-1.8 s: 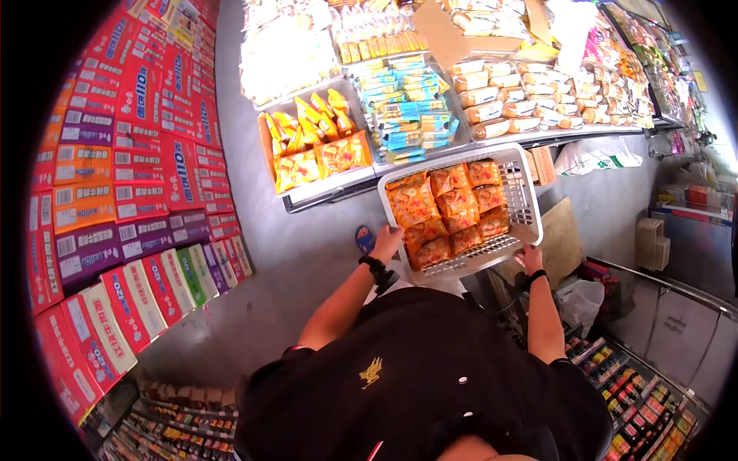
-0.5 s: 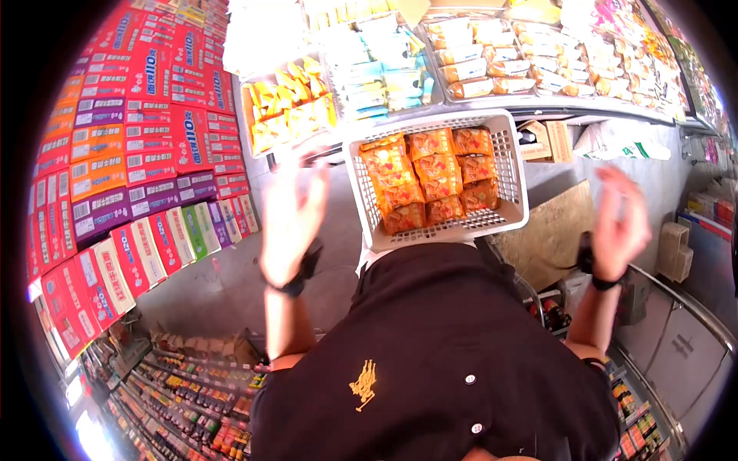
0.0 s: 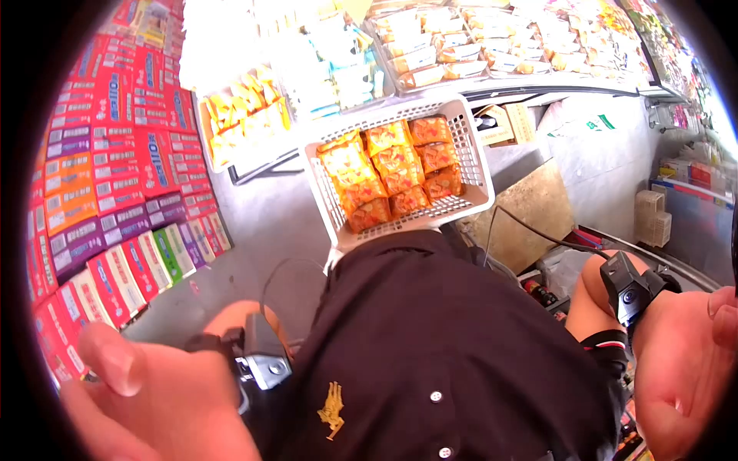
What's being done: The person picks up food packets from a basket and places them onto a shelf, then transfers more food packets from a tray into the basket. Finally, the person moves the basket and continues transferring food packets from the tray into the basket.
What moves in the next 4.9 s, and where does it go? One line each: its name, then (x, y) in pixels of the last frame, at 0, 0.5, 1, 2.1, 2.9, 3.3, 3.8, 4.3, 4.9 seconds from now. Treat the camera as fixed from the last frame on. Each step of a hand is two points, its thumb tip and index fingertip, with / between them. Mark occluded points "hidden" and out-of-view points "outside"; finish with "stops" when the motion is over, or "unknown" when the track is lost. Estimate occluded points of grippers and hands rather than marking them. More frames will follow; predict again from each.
orange snack packet: (360, 189) (360, 189) (360, 189) (360, 189) (365, 200) (306, 138) (249, 99) stops
right hand: (690, 394)/(707, 380) (642, 412)/(648, 397) (664, 412)/(677, 394) (403, 187)/(407, 185) (371, 196)/(377, 196) (316, 143)/(321, 122) (257, 112)/(254, 96) (370, 148)/(368, 147) (376, 171)/(380, 170)

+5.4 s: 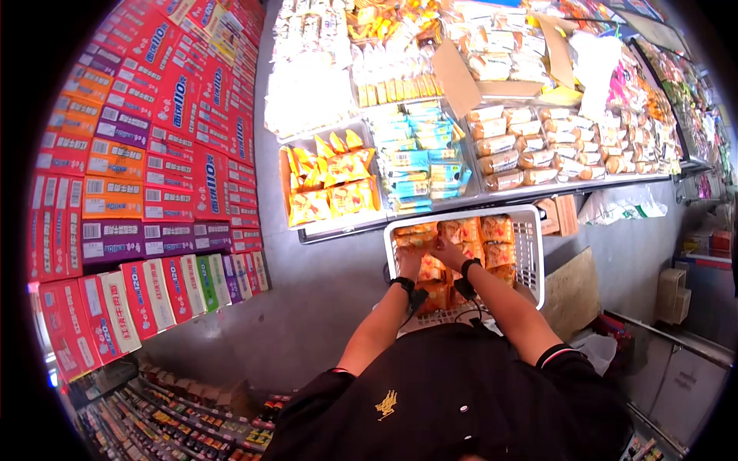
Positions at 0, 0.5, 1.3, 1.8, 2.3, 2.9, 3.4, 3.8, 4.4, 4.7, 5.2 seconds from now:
orange snack packet: (346, 166) (346, 166) (346, 166) (335, 167) (347, 149) (347, 142) stops
orange snack packet: (419, 242) (433, 254) (302, 169) (305, 149) stops
orange snack packet: (430, 269) (430, 269) (430, 269) (430, 269) (430, 269) (430, 269) (425, 263) (430, 267) (419, 251) (388, 234) (309, 170)
left hand: (421, 250)/(414, 246) (429, 266)/(423, 259) (285, 179)/(277, 175) (308, 172)/(299, 159) (339, 167)/(321, 159) (400, 252)/(400, 244) (422, 260)/(415, 254) (431, 273)/(431, 265) (394, 257)/(403, 255) (360, 253)/(366, 248) (291, 204)/(288, 193)
right hand: (428, 252)/(432, 241) (446, 252)/(453, 241) (312, 183)/(309, 162) (335, 166)/(337, 155) (344, 160)/(353, 139) (423, 228)/(422, 227) (437, 271)/(442, 253) (439, 269)/(440, 258) (433, 245)/(437, 242) (401, 235)/(404, 231) (335, 199)/(334, 189)

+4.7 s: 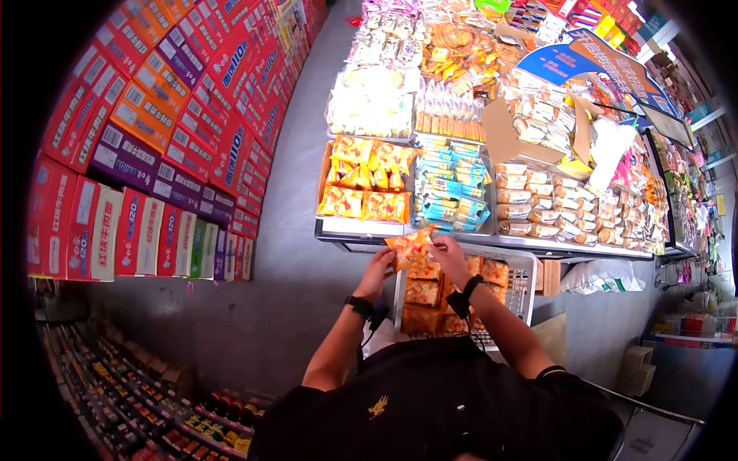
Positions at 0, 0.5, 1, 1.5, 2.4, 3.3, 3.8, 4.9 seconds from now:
orange snack packet: (411, 247) (353, 169) (349, 173) stops
orange snack packet: hidden hidden (462, 288) (462, 288) (462, 287) (460, 288) (459, 286) (427, 247)
left hand: (392, 252)/(396, 250) (337, 190)/(335, 180) (423, 292)/(424, 284) (423, 293)/(422, 290) (441, 296)/(438, 289) (433, 289)/(428, 282) (455, 287)/(451, 287) (412, 259)/(410, 240)
right hand: (430, 247)/(432, 244) (382, 198)/(383, 190) (470, 288)/(469, 290) (449, 303)/(455, 307) (449, 292)/(452, 283) (470, 288)/(481, 283) (467, 290)/(470, 294) (443, 258)/(444, 254)

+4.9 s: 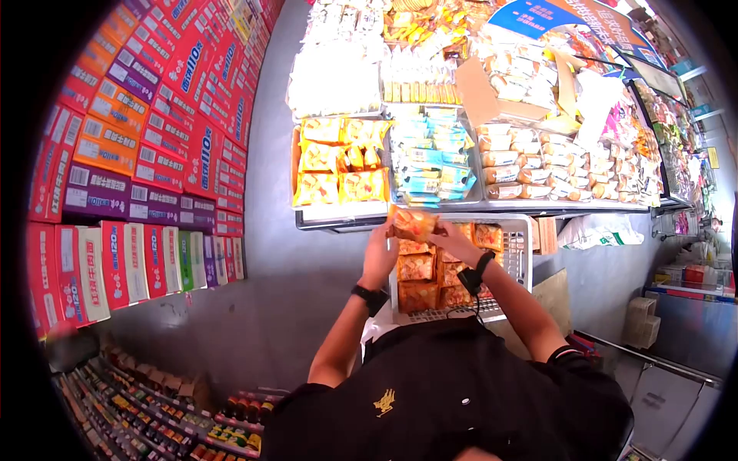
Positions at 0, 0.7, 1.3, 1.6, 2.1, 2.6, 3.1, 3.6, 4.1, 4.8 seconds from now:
orange snack packet: (412, 224) (364, 154) stops
orange snack packet: (417, 296) (417, 296) (417, 296) (417, 296) (417, 296) (421, 294) (422, 293) (432, 282) (416, 225) (320, 181)
left hand: (396, 240)/(392, 220) (354, 174)/(337, 154) (407, 252)/(408, 242) (423, 280)/(423, 274) (424, 286)/(423, 282) (437, 300)/(441, 287) (440, 284)/(436, 279) (429, 282)/(430, 277) (391, 235)/(391, 225) (314, 185)/(295, 173)
right hand: (430, 234)/(431, 229) (374, 180)/(378, 160) (438, 219)/(436, 218) (470, 262)/(470, 264) (465, 291)/(467, 291) (440, 298)/(440, 296) (432, 297)/(431, 296) (442, 284)/(446, 276) (430, 226)/(432, 220) (350, 200)/(348, 193)

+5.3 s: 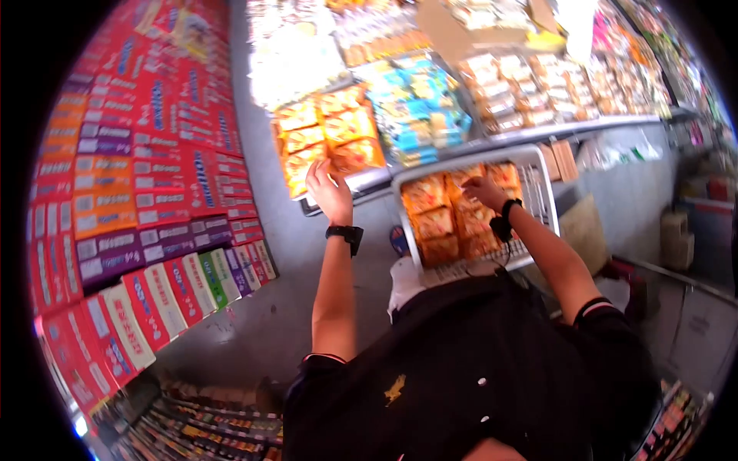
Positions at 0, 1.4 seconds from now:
orange snack packet: (465, 183) (444, 177)
left hand: (336, 175)/(330, 164) (428, 197)/(421, 181)
right hand: (466, 187)/(462, 187) (465, 189)/(465, 173)

